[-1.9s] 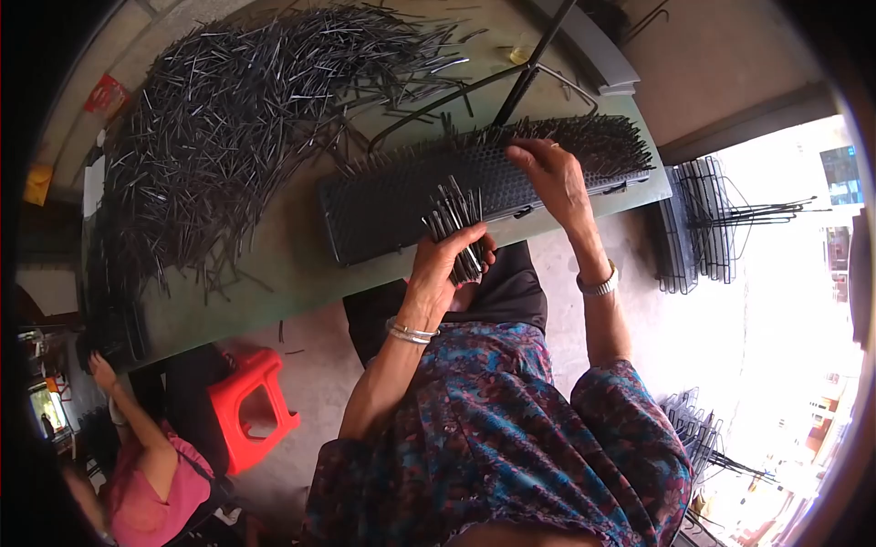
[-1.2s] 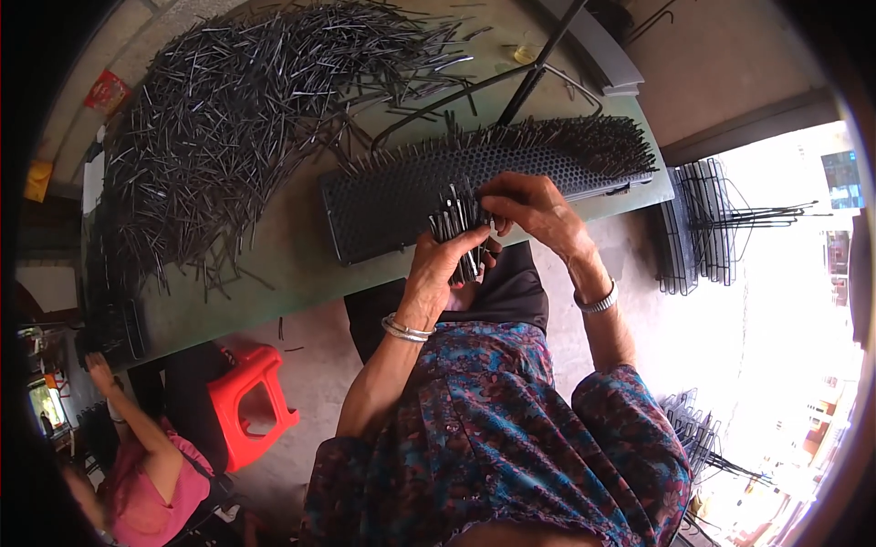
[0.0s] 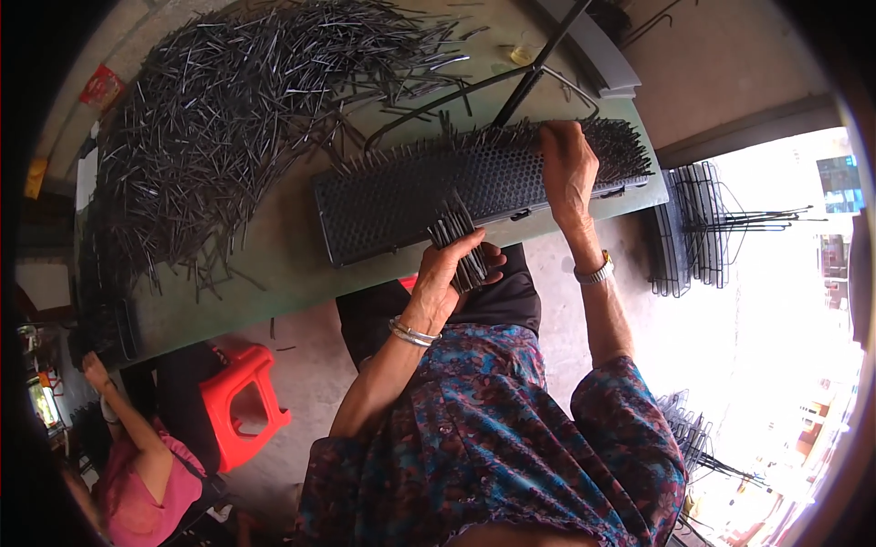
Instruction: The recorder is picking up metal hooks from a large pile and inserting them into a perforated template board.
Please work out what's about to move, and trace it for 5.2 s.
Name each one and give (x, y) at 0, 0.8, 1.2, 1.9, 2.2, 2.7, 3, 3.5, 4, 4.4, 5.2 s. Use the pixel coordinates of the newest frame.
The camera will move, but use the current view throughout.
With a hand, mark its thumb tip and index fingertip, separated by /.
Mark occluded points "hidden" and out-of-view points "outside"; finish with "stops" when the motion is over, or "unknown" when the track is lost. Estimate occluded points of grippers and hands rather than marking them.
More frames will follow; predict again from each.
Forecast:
few dark metal hooks: (537, 148) (529, 149) (522, 141) (512, 140) hidden hidden hidden hidden hidden hidden hidden
few dark metal hooks: hidden hidden hidden hidden hidden (481, 223) (487, 201) (520, 146) (504, 135) hidden hidden
left hand: (478, 231)/(483, 235) (474, 231)/(479, 234) (475, 227)/(480, 235) (477, 227)/(480, 233) (479, 227)/(482, 233) (476, 222)/(478, 223) (465, 220)/(470, 221) (468, 227)/(476, 228) (474, 221)/(478, 226) (475, 221)/(478, 220) (464, 220)/(476, 218)
right hand: (547, 130)/(550, 125) (542, 133)/(543, 125) (531, 127)/(531, 124) (518, 138)/(516, 130) (521, 139)/(522, 125) (478, 204)/(477, 206) (508, 174)/(507, 172) (531, 134)/(530, 130) (509, 134)/(511, 119) (474, 209)/(470, 201) (529, 136)/(529, 133)

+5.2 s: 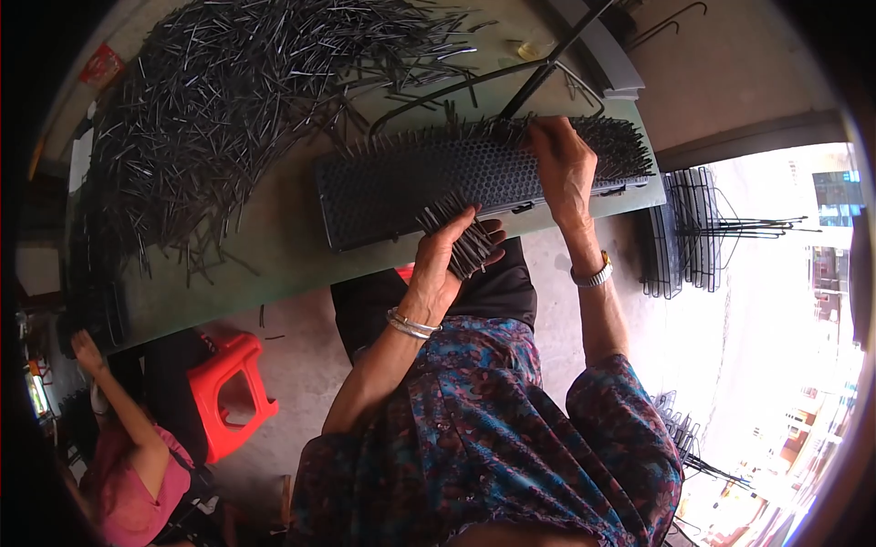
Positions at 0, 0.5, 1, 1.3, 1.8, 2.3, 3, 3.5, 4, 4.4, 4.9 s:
bundle of dark metal hooks: (458, 235) (455, 232) (452, 229) (447, 230) (449, 232) (441, 235) (450, 232) stops
few dark metal hooks: hidden hidden hidden hidden (476, 211) (486, 186) (513, 142) (502, 128) hidden hidden hidden
right hand: (536, 130)/(536, 126) (515, 121)/(517, 113) (505, 133)/(509, 120) (477, 183)/(479, 170) (474, 195)/(471, 195) (513, 158)/(511, 156) (524, 129)/(527, 127) (506, 119)/(507, 112) (493, 157)/(495, 139) (476, 202)/(472, 199) (521, 130)/(524, 124)

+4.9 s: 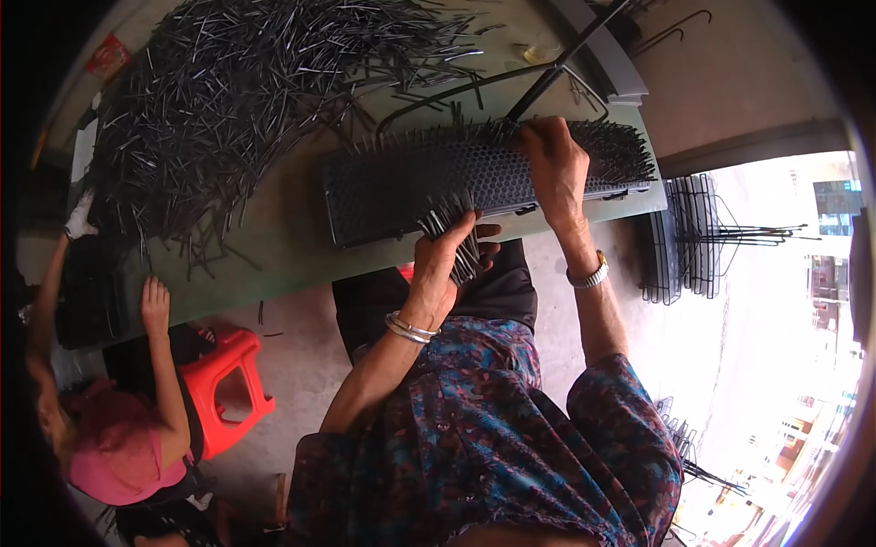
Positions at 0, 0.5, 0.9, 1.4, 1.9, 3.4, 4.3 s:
right hand: (528, 132)/(530, 127) (506, 126)/(508, 120) (503, 122)/(503, 115) (498, 122)/(501, 115) (475, 196)/(474, 198) (507, 122)/(505, 115) (497, 125)/(498, 116)

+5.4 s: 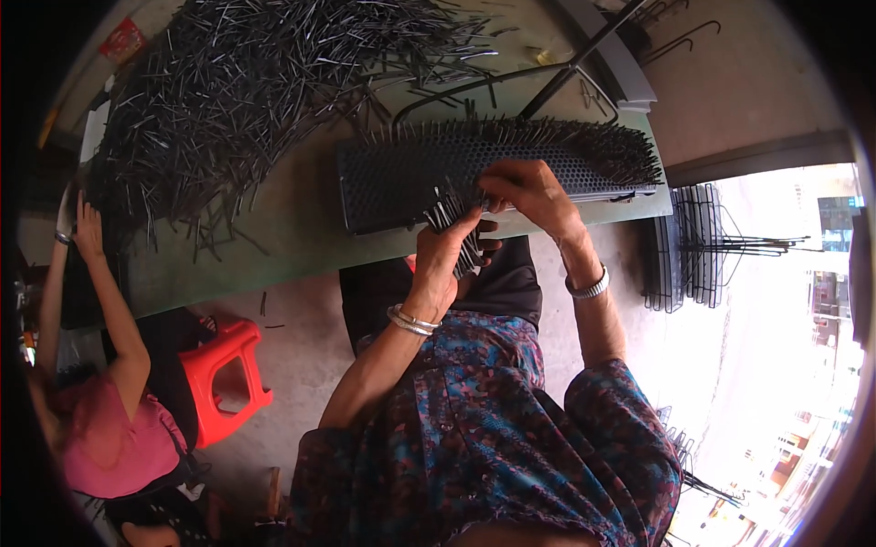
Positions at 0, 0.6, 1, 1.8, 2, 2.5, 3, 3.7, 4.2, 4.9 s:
few dark metal hooks: hidden hidden hidden hidden hidden hidden hidden (478, 219) (503, 151) (504, 137)
left hand: (477, 209)/(483, 210) (469, 216)/(480, 217) (467, 218)/(478, 218) (467, 208)/(472, 214) (466, 206)/(470, 211) (466, 206)/(469, 206) (468, 208)/(469, 201) (474, 218)/(478, 209) (458, 211)/(467, 213) (466, 219)/(478, 219)
right hand: (486, 185)/(482, 185) (521, 134)/(525, 131) (519, 129)/(522, 125) (509, 129)/(513, 124) (506, 127)/(511, 124) (510, 137)/(511, 130) (475, 185)/(474, 185) (480, 188)/(476, 190) (522, 130)/(520, 128) (511, 120)/(512, 117)

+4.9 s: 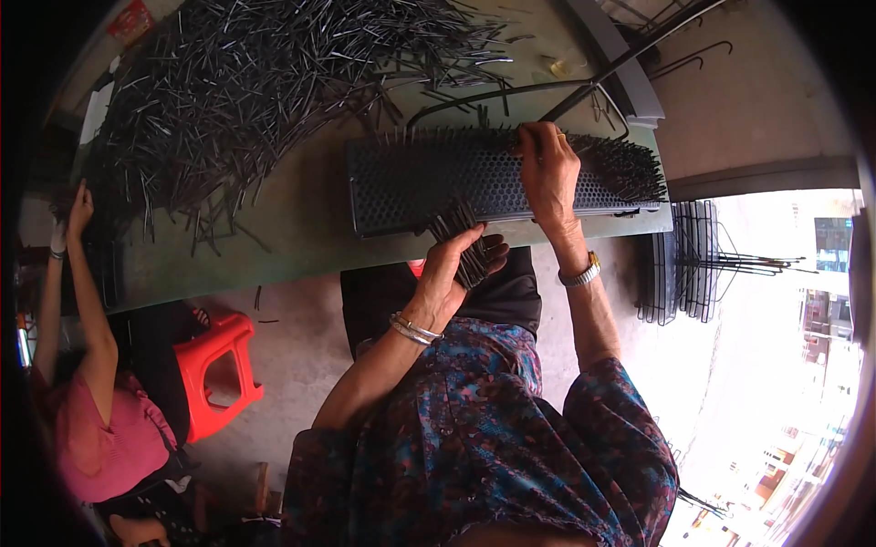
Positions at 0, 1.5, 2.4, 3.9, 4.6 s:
right hand: (527, 131)/(528, 127) (486, 195)/(483, 197) (492, 193)/(485, 189) (523, 128)/(525, 125) (500, 126)/(505, 124)

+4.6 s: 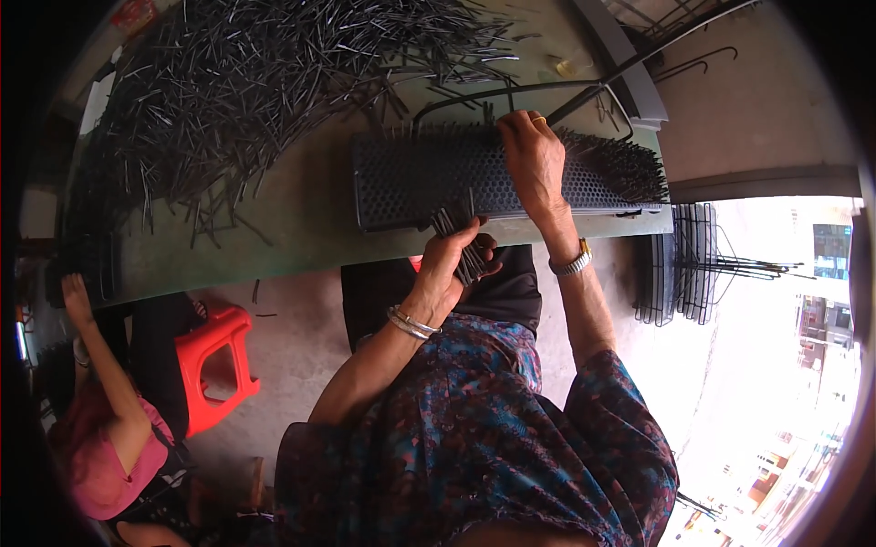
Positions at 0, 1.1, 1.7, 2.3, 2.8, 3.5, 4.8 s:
few dark metal hooks: hidden hidden hidden (481, 209) (510, 142) (491, 134) hidden
right hand: (506, 124)/(510, 121) (502, 131)/(502, 124) (504, 135)/(515, 121) (487, 182)/(482, 182) (527, 127)/(529, 122) (499, 129)/(502, 123) (510, 123)/(513, 122)

